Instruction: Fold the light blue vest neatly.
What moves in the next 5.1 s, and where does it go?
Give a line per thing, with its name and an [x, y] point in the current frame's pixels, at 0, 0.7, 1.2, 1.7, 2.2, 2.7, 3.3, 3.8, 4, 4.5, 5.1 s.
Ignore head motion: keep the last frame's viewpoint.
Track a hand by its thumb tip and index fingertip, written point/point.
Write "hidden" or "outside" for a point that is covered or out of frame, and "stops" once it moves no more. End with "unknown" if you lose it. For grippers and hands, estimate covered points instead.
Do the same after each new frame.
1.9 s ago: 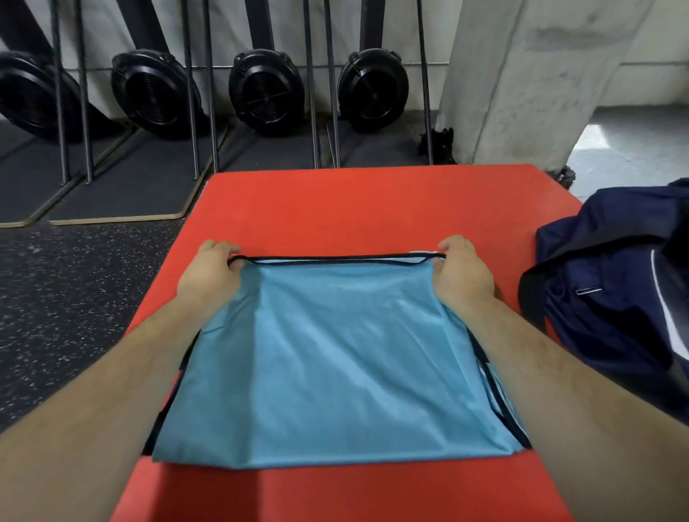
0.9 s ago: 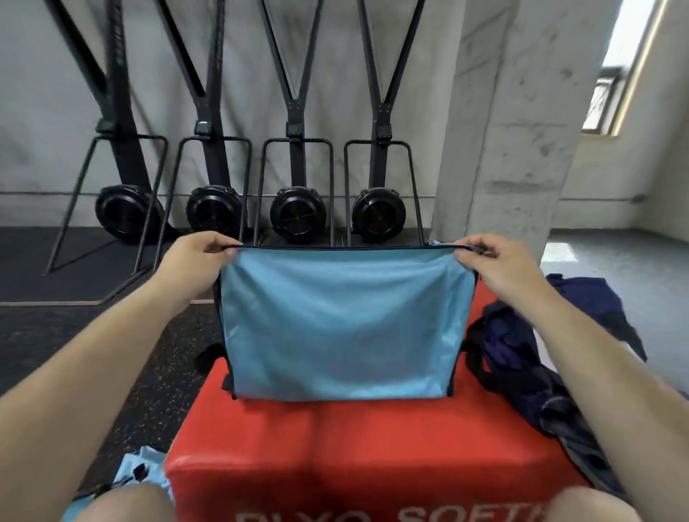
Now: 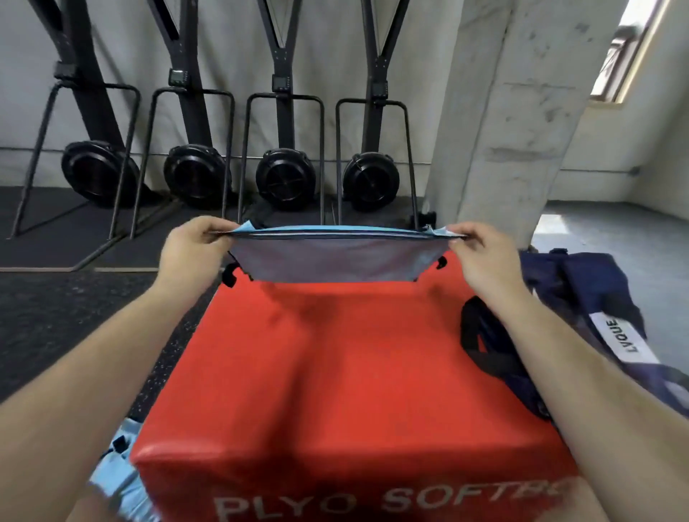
light blue vest: [338, 252] [345, 341] [349, 343] [341, 353] [350, 349] [343, 350] [343, 348] [325, 348] [313, 356] [310, 361] [339, 371]
left hand: [230, 241]/[239, 229] [263, 390]/[274, 381] [256, 384]/[260, 387] [256, 371]/[247, 379] [240, 327]/[237, 324] [255, 318]/[261, 302] [247, 323]/[225, 320] [227, 312]/[219, 314] [213, 310]/[206, 311] [240, 295]/[245, 277] [363, 295]/[362, 295]
right hand: [453, 245]/[445, 233] [424, 391]/[421, 379] [297, 400]/[292, 376] [257, 394]/[270, 394] [244, 365]/[255, 337] [235, 366]/[250, 335] [213, 397]/[232, 367] [227, 379]/[211, 380] [199, 378]/[195, 387] [234, 368]/[227, 348] [370, 377]/[362, 351]

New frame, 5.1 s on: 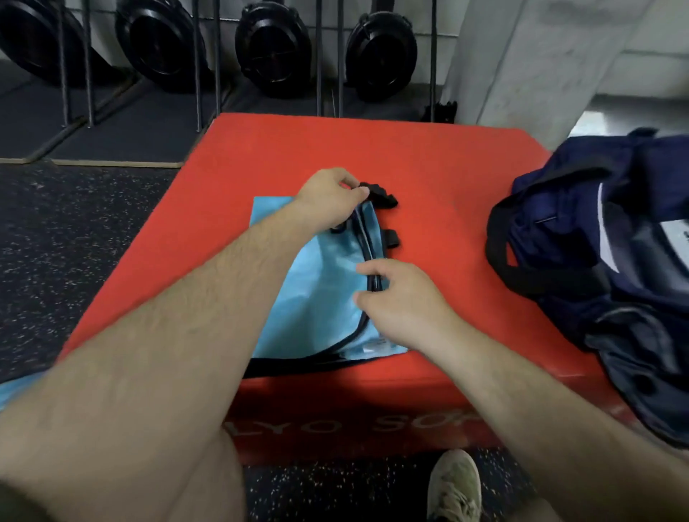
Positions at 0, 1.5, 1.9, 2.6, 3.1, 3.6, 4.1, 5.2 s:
light blue vest: [325, 285] [336, 298] [309, 301] [323, 290] [324, 289] [325, 285] [320, 275] [310, 273]
left hand: [362, 186]/[361, 187] [368, 242]/[363, 218] [307, 213]/[309, 218] [314, 220]/[300, 196] [313, 225]/[306, 203] [310, 245]/[305, 219] [315, 288]/[304, 252] [296, 337]/[303, 331]
right hand: [365, 296]/[356, 262] [387, 235]/[381, 243] [325, 254]/[318, 222] [334, 225]/[344, 198] [341, 233]/[352, 211] [348, 247]/[354, 222] [342, 286]/[348, 252] [360, 345]/[351, 326]

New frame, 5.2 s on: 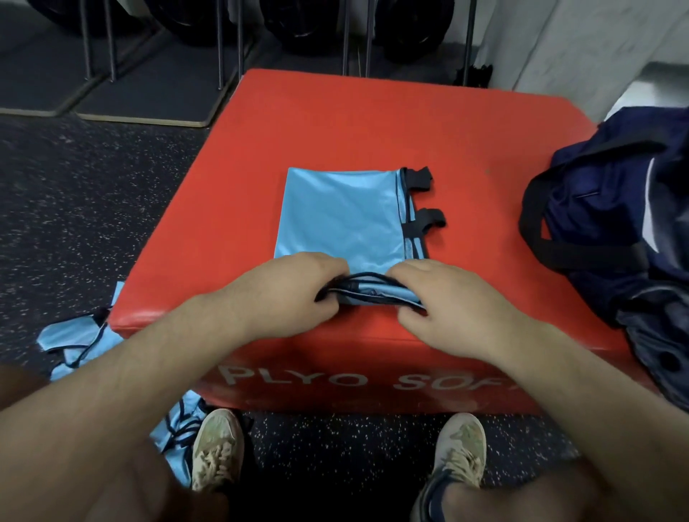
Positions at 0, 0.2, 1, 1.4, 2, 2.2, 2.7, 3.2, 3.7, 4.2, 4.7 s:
light blue vest: [350, 235] [349, 232] [350, 240] [355, 231] [371, 232] [363, 230] [365, 235] [359, 237] [355, 232] [351, 248] [352, 238]
left hand: [335, 294]/[341, 289] [308, 285]/[305, 274] [321, 195]/[314, 206] [321, 188]/[306, 195] [354, 206]/[351, 190] [362, 222]/[356, 198] [360, 223]/[350, 194] [352, 224]/[347, 195] [332, 213]/[342, 195] [324, 269]/[313, 261] [332, 284]/[333, 276]
right hand: [395, 306]/[387, 287] [394, 273]/[409, 277] [400, 215]/[403, 204] [400, 191]/[417, 174] [401, 209]/[405, 179] [369, 221]/[374, 204] [375, 220]/[387, 192] [373, 223]/[390, 194] [358, 244]/[380, 236] [367, 305]/[371, 264] [383, 281]/[391, 281]

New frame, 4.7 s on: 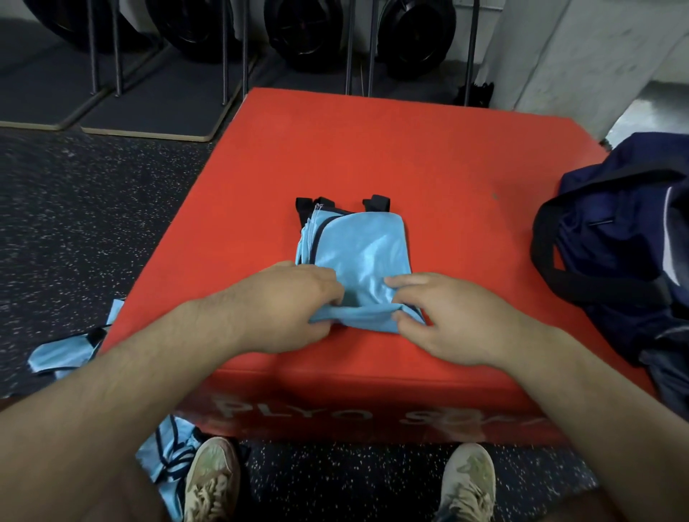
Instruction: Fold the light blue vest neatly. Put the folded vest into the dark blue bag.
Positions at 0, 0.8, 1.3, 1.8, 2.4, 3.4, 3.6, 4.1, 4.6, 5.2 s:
light blue vest: [357, 269] [362, 289] [364, 283] [350, 282] [362, 285] [348, 315] [356, 254] [351, 185] [424, 129] outside
left hand: [336, 318]/[337, 309] [340, 256]/[326, 263] [376, 297]/[351, 253] [355, 322]/[333, 234] [359, 297]/[339, 272] [340, 304]/[337, 231] [343, 244]/[301, 174] [335, 184]/[333, 178] [399, 124]/[403, 125] [648, 130]/outside
right hand: [390, 317]/[399, 315] [394, 261]/[396, 268] [379, 258]/[374, 243] [357, 294]/[365, 244] [372, 298]/[372, 271] [345, 302]/[371, 300] [359, 245]/[376, 259] [361, 185]/[407, 170] [424, 151]/[431, 85] outside

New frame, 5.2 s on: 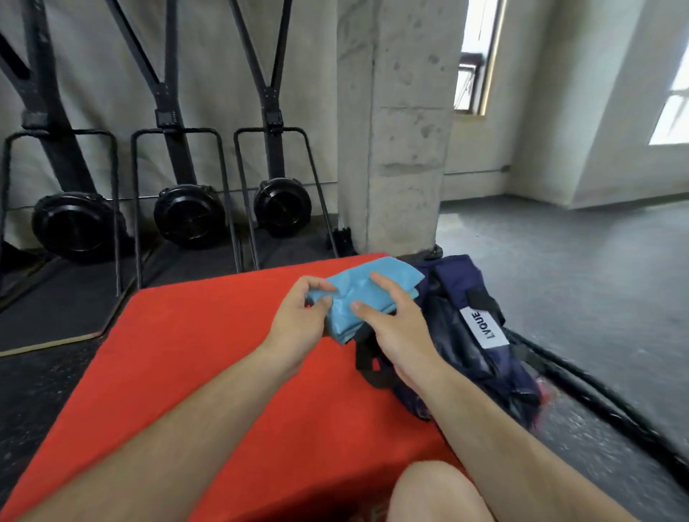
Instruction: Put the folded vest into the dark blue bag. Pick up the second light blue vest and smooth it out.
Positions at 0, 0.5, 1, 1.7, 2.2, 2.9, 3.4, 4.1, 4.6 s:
light blue vest: [366, 295] [476, 318] [458, 319] [415, 311] [416, 307] [422, 305] stops
dark blue duffel bag: [458, 334] [435, 351] [423, 354] [425, 341] [428, 338] [402, 347] stops
left hand: [325, 302]/[333, 291] [421, 319]/[427, 317] [400, 338]/[391, 329] [375, 321]/[378, 304] [374, 326]/[376, 309] [377, 316]/[378, 317] [144, 388]/[143, 406] outside outside
right hand: [353, 302]/[369, 274] [475, 328]/[483, 303] [457, 328]/[463, 305] [403, 316]/[419, 313] [402, 314]/[422, 308] [381, 299]/[385, 303] [155, 376]/[162, 381] outside outside

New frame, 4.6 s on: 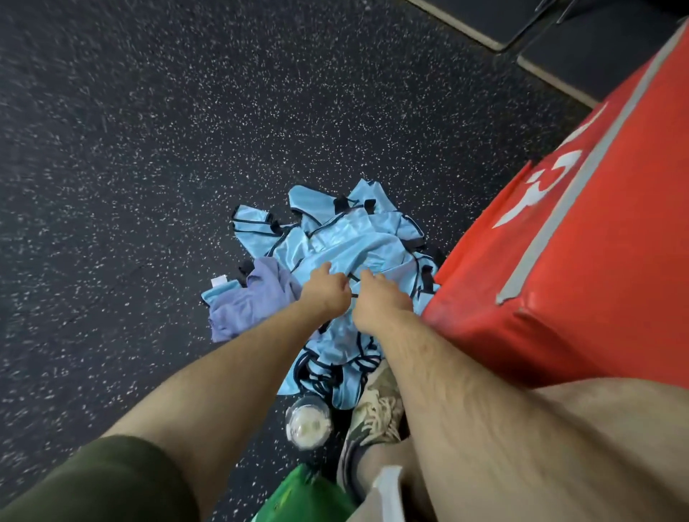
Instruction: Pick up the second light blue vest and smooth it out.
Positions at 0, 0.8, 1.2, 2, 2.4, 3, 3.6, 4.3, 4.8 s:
light blue vest: [347, 258] [354, 258] [329, 315] hidden outside outside outside outside hidden
left hand: [345, 284]/[342, 285] [318, 287]/[317, 284] [326, 247]/[318, 257] unknown
right hand: [366, 307]/[365, 277] [375, 311]/[373, 281] [347, 264]/[334, 238] unknown

